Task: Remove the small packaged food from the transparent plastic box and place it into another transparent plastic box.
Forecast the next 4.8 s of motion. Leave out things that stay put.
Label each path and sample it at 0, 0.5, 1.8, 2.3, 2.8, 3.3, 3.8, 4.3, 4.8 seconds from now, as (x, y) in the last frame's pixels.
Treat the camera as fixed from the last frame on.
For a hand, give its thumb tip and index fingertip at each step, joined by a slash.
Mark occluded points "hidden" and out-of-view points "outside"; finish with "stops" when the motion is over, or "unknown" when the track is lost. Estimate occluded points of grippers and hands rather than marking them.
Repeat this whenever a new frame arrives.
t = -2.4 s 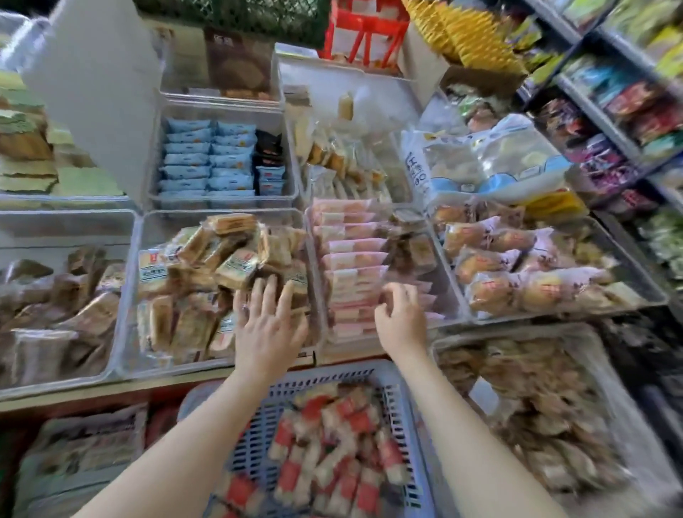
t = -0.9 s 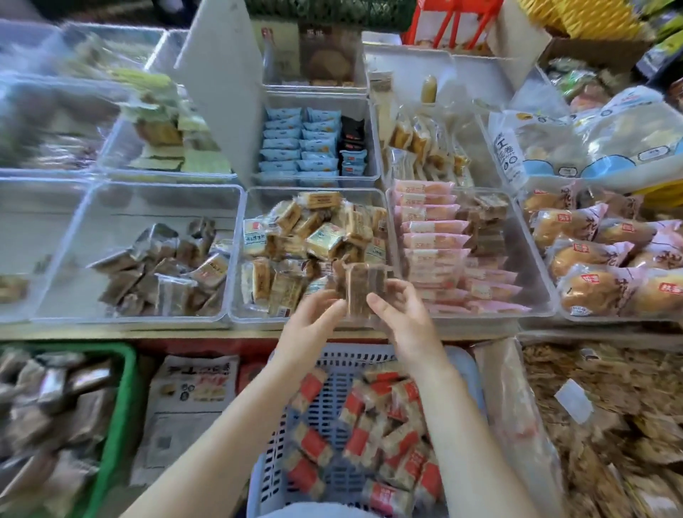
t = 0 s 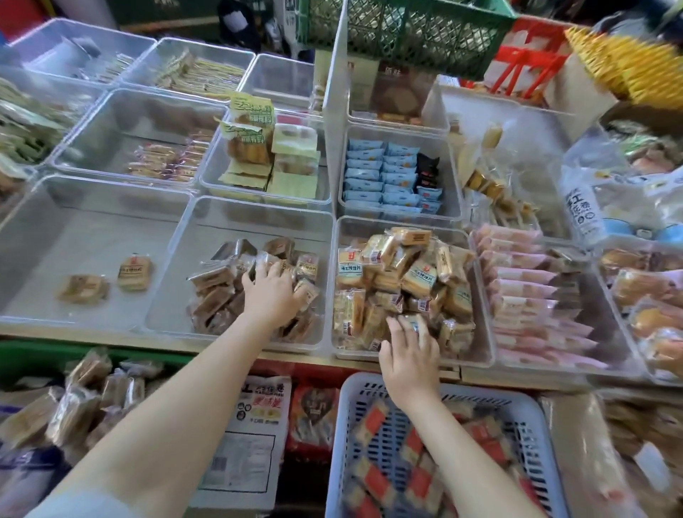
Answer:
brown wrapped cake packet: (331, 287) (272, 267) (272, 267) (272, 267) (272, 267) hidden hidden hidden hidden
brown wrapped cake packet: hidden (588, 293) (579, 326) (570, 345) (313, 299) (279, 258) (278, 266) stops
brown wrapped cake packet: hidden hidden hidden (580, 335) (580, 335) (580, 335) (580, 335) (573, 330) (546, 315)
left hand: (304, 285)/(286, 274) (487, 326)/(471, 301) (485, 335)/(466, 310) (518, 358)/(502, 311) (311, 315)/(303, 289) (302, 288)/(281, 264) (498, 337)/(484, 308) (503, 342)/(482, 307) (518, 347)/(495, 294)
right hand: (388, 339)/(390, 319) (554, 334)/(550, 318) (576, 339)/(584, 340) (588, 357)/(596, 365) (420, 339)/(425, 329) (421, 341)/(426, 329) (542, 351)/(547, 337) (573, 342)/(587, 331) (562, 329)/(571, 307)

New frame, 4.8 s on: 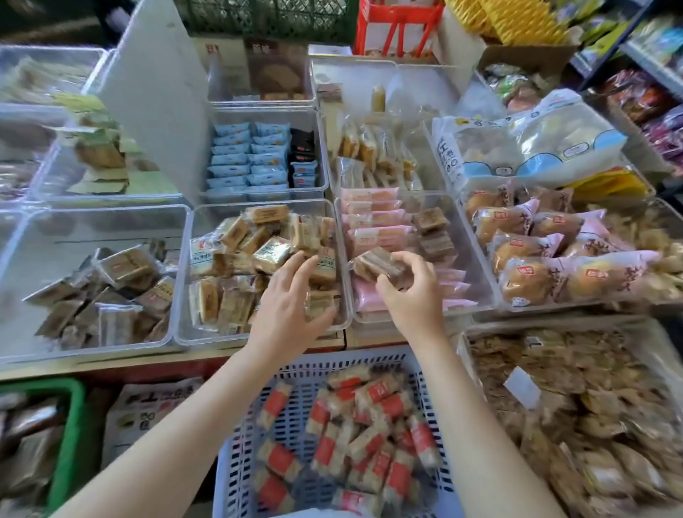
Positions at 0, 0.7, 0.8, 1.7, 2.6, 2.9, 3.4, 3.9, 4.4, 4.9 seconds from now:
brown wrapped cake packet: (379, 266) (111, 303) (96, 285) (158, 242) stops
brown wrapped cake packet: (437, 245) (437, 245) (437, 245) (437, 245) (434, 245) (456, 249) (253, 306) (82, 249) (134, 254) (134, 254)
left hand: (336, 303)/(316, 256) (109, 314)/(90, 291) (90, 303)/(75, 279) (256, 285)/(255, 271) (377, 301)/(358, 264) (378, 301)/(356, 263) (248, 332)/(247, 305) (72, 265)/(57, 239) (147, 272)/(135, 244) (322, 290)/(320, 273)
right hand: (381, 278)/(390, 255) (210, 315)/(219, 284) (213, 314)/(220, 283) (302, 291)/(303, 274) (423, 255)/(445, 244) (461, 258)/(463, 254) (263, 306)/(256, 287) (220, 321)/(236, 292) (220, 321)/(239, 297) (390, 279)/(389, 270)

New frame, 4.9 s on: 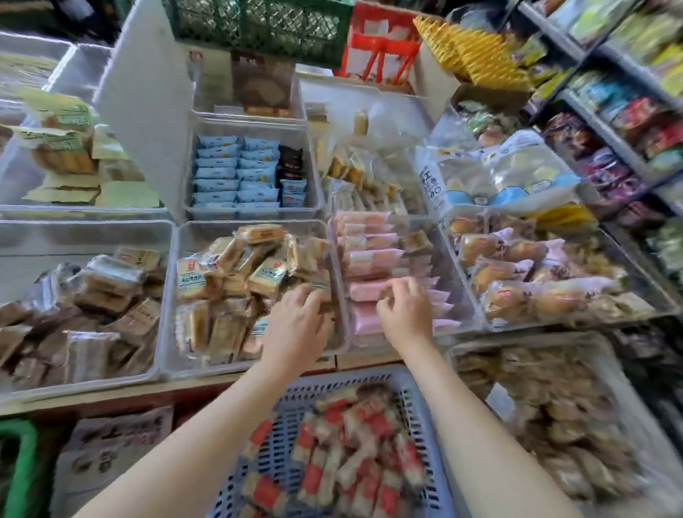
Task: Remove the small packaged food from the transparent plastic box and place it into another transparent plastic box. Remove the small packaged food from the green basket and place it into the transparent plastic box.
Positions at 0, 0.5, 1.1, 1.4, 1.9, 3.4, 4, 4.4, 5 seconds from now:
brown wrapped cake packet: (415, 241) (412, 242) (425, 253) (419, 301) (96, 366) hidden hidden hidden hidden
left hand: (326, 315)/(322, 297) (372, 310)/(353, 280) (370, 312)/(354, 282) (377, 321)/(356, 277) (78, 400)/(74, 364) outside outside outside outside
right hand: (389, 303)/(387, 294) (428, 258)/(421, 236) (423, 257)/(440, 249) (408, 305)/(429, 288) (135, 383)/(166, 331) (62, 427)/(74, 387) outside outside outside

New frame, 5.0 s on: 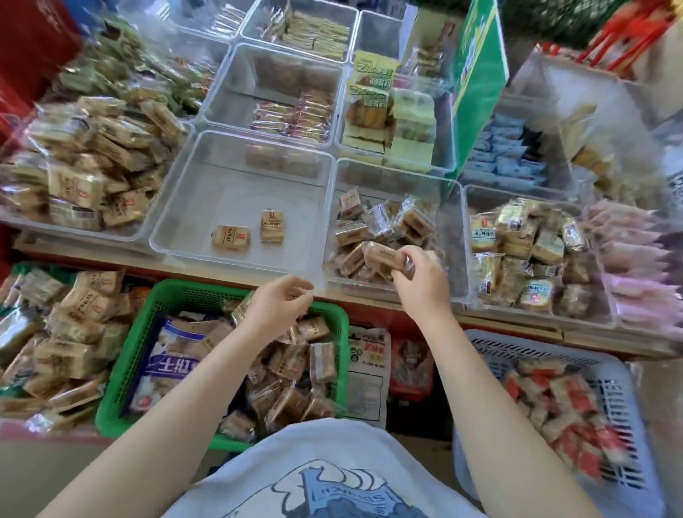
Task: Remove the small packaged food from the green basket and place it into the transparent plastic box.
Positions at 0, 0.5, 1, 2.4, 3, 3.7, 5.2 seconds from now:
brown wrapped cake packet: (385, 258) (374, 277) stops
brown wrapped cake packet: hidden (252, 328) (260, 308) (349, 242) (340, 259) stops
brown wrapped cake packet: (253, 307) (253, 307) hidden (251, 307) (264, 306) (366, 240) hidden
brown wrapped cake packet: hidden hidden hidden (265, 326) (265, 326) (265, 326) (386, 230)
left hand: (310, 295)/(312, 286) (260, 337)/(244, 304) (262, 328)/(260, 285) (246, 335)/(238, 299) (250, 323)/(255, 289) (252, 310)/(244, 276) (270, 325)/(267, 292)
right hand: (397, 269)/(396, 258) (342, 310)/(335, 307) (292, 320)/(293, 316) (336, 244)/(335, 254) (291, 311)/(286, 286) (374, 253)/(380, 253) (381, 245)/(406, 225)

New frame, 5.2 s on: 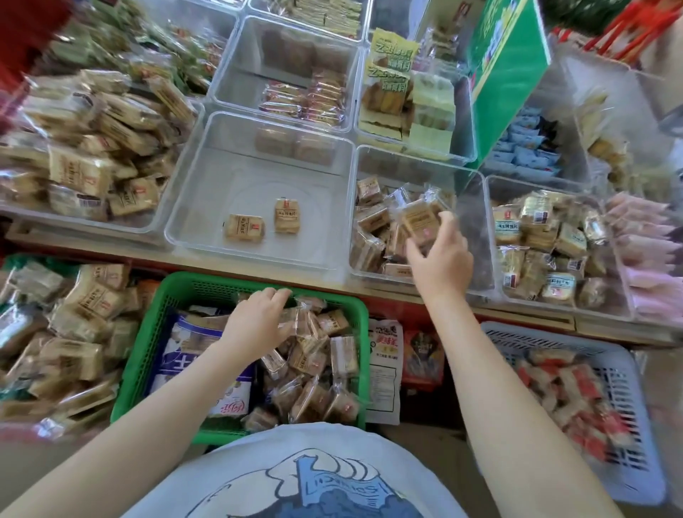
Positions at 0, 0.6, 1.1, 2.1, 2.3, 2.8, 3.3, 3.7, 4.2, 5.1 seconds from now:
brown wrapped cake packet: hidden (292, 326) (304, 315) (392, 222) (386, 221) stops
brown wrapped cake packet: hidden hidden hidden (307, 330) (309, 329) (304, 324) (417, 228) (402, 228) (402, 232) hidden
brown wrapped cake packet: hidden hidden hidden hidden hidden hidden hidden (282, 332) (305, 328) (421, 203)
left hand: (294, 320)/(288, 286) (275, 326)/(279, 311) (303, 336)/(293, 311) (300, 342)/(294, 313) (307, 354)/(317, 312) (297, 331)/(303, 308) (294, 316)/(290, 293) (274, 364)/(282, 346) (301, 337)/(298, 320) (327, 299)/(325, 284)
right hand: (413, 238)/(439, 217) (341, 332)/(334, 327) (348, 326)/(344, 324) (380, 259)/(381, 241) (362, 305)/(356, 299) (335, 336)/(341, 311) (424, 245)/(431, 230) (400, 250)/(418, 231) (328, 320)/(324, 302) (388, 241)/(401, 214)

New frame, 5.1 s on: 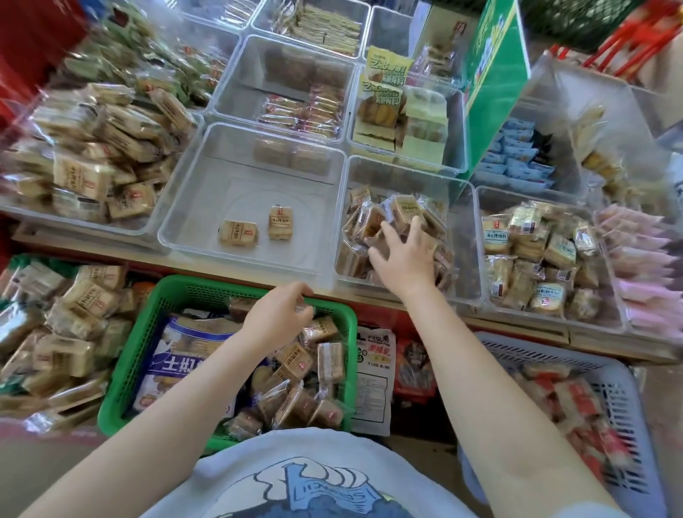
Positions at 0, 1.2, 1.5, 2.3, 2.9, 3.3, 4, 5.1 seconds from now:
brown wrapped cake packet: hidden (294, 357) (294, 357) (303, 343) (368, 236) (373, 242) stops
brown wrapped cake packet: (319, 330) (319, 330) (319, 330) (319, 330) (319, 330) (319, 330) (299, 326) (384, 222)
left hand: (311, 303)/(311, 289) (339, 264)/(324, 232) (286, 320)/(282, 322) (295, 347)/(298, 332) (283, 305)/(288, 302) (303, 335)/(296, 317) (288, 340)/(290, 306) (276, 349)/(270, 309)
right hand: (373, 248)/(387, 222) (367, 237)/(362, 236) (331, 331)/(327, 338) (305, 357)/(306, 318) (371, 250)/(379, 236) (338, 324)/(330, 327) (307, 342)/(311, 302) (313, 333)/(307, 337)

